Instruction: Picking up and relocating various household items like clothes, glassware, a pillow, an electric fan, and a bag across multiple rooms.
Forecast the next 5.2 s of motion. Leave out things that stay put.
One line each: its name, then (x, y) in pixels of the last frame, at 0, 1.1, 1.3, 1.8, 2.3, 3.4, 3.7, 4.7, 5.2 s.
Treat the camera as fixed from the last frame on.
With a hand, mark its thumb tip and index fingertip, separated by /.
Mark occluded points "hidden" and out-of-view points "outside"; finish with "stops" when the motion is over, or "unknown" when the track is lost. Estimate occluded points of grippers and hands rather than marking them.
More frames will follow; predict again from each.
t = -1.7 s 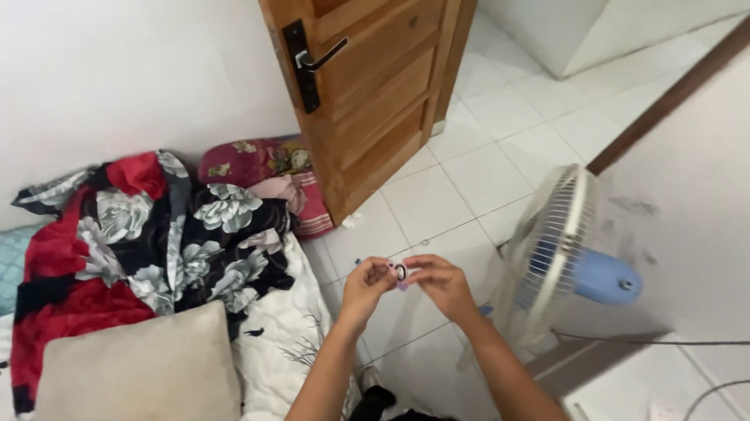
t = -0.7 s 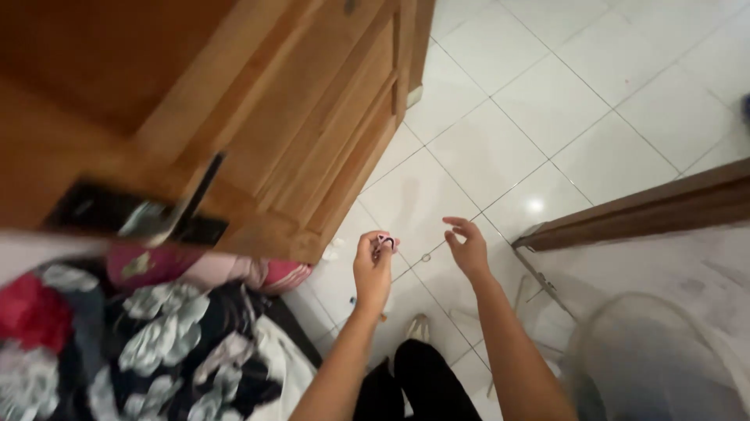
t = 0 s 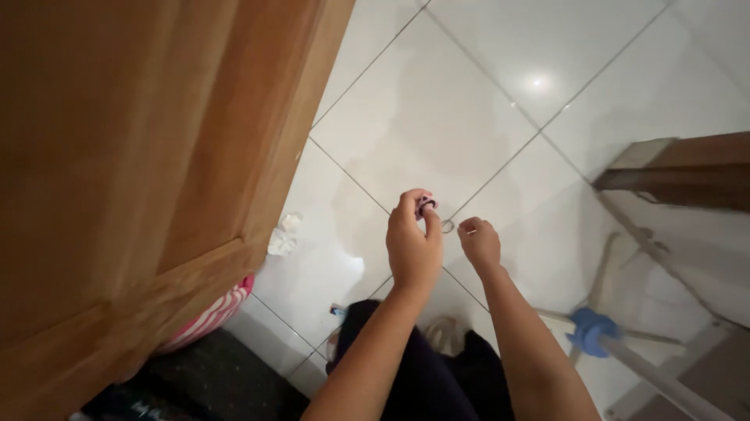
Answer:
pink and purple cartoon hair clip: (425, 206) (380, 154) (412, 97) hidden hidden hidden hidden hidden hidden
thin dark hair tie: (448, 226) (445, 144) (501, 85) hidden hidden hidden hidden hidden hidden
left hand: (429, 208)/(428, 195) (401, 145)/(364, 126) (451, 76)/(387, 36) unknown
right hand: (460, 228)/(463, 226) (470, 144)/(472, 129) (524, 88)/(515, 73) unknown

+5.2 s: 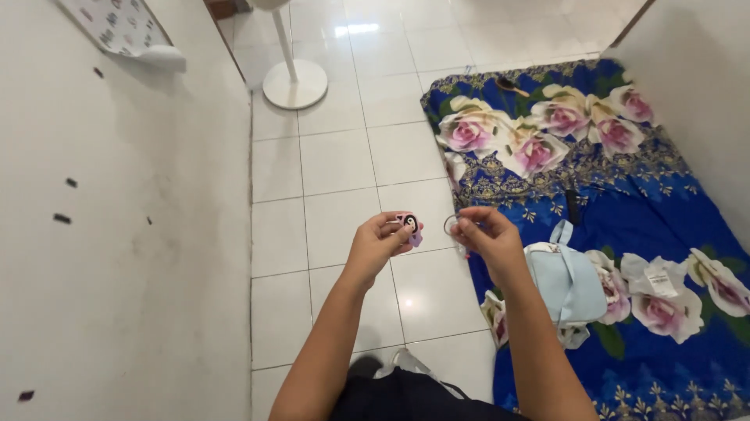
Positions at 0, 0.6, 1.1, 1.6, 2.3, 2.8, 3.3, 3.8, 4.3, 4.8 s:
pink and purple cartoon hair clip: (411, 228) (422, 71) outside outside outside outside outside outside outside outside
thin dark hair tie: (452, 226) (444, 66) outside outside outside outside outside outside outside hidden
left hand: (409, 226)/(411, 217) (420, 67)/(422, 65) outside outside outside outside outside outside outside outside
right hand: (464, 222)/(464, 215) (453, 60)/(452, 58) outside outside outside outside outside outside outside outside

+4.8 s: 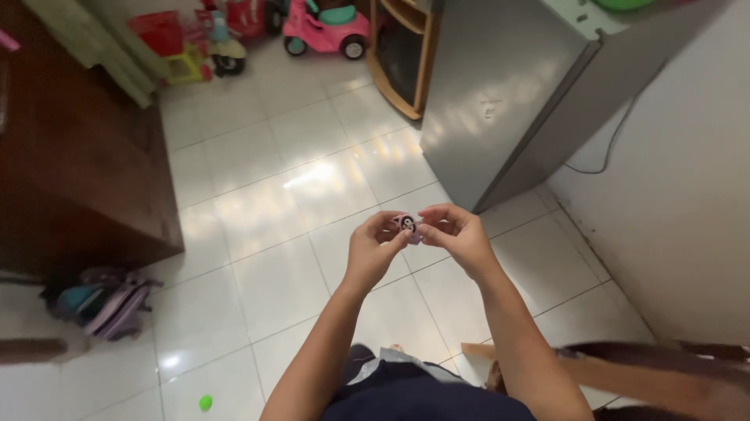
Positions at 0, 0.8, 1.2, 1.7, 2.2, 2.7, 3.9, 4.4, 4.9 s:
pink and purple cartoon hair clip: (409, 227) (537, 49) (655, 16) outside outside hidden hidden hidden hidden
left hand: (408, 233)/(406, 218) (529, 44)/(536, 33) (600, 2)/outside outside outside outside (240, 76)/(185, 75) (186, 182)/(132, 214) (237, 419)/outside
right hand: (423, 228)/(421, 216) (544, 69)/(548, 64) (660, 29)/(667, 23) outside outside outside (237, 75)/(196, 27) (165, 163)/(96, 143) (221, 420)/outside

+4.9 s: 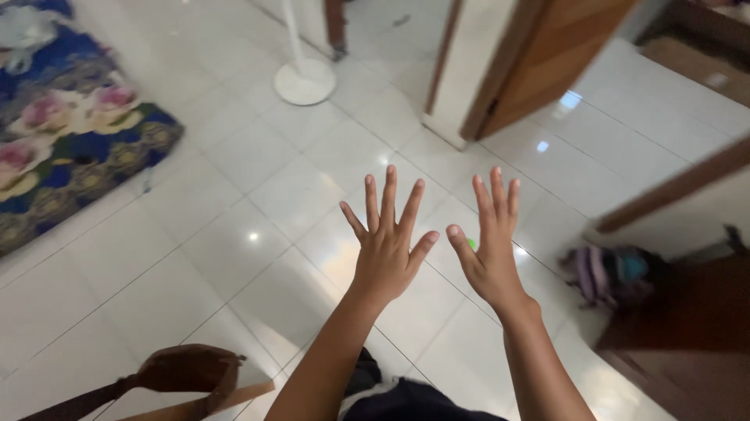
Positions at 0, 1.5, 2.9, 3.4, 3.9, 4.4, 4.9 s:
left hand: (438, 234)/(419, 182) outside outside outside outside outside outside
right hand: (448, 228)/(475, 179) outside outside outside outside outside outside

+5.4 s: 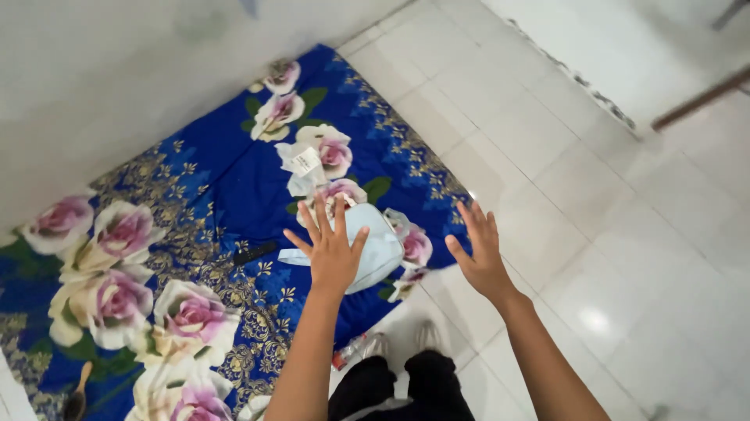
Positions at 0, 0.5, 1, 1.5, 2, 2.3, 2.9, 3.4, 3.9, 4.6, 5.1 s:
bundle of light blue, cream and red bags: (364, 246) (364, 246) (364, 246) (367, 245) (351, 238) (338, 233) (297, 370) outside outside outside outside
left hand: (365, 229)/(337, 197) (340, 190)/(312, 178) (331, 203)/(307, 198) (327, 220)/(305, 214) (350, 272)/(339, 245) (337, 260)/(328, 246) (311, 381)/(288, 405) outside outside outside outside
right hand: (447, 239)/(458, 205) (374, 180)/(377, 156) (367, 207)/(372, 186) (367, 223)/(370, 214) (360, 254)/(360, 247) (366, 239)/(356, 234) (281, 265)/(286, 272) outside outside outside outside

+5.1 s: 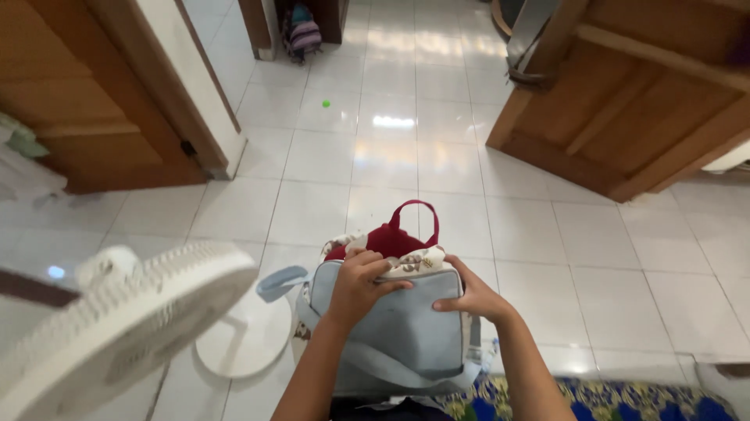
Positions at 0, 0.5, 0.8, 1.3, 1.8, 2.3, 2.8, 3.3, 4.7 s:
bundle of light blue, cream and red bags: (389, 308) (361, 127) (354, 69) (342, 1) outside outside outside outside outside
left hand: (409, 290)/(381, 278) (354, 128)/(339, 118) (340, 72)/(330, 62) (305, 6)/outside outside outside outside outside outside
right hand: (435, 309)/(436, 257) (386, 145)/(396, 114) (376, 72)/(388, 43) outside outside outside outside outside outside

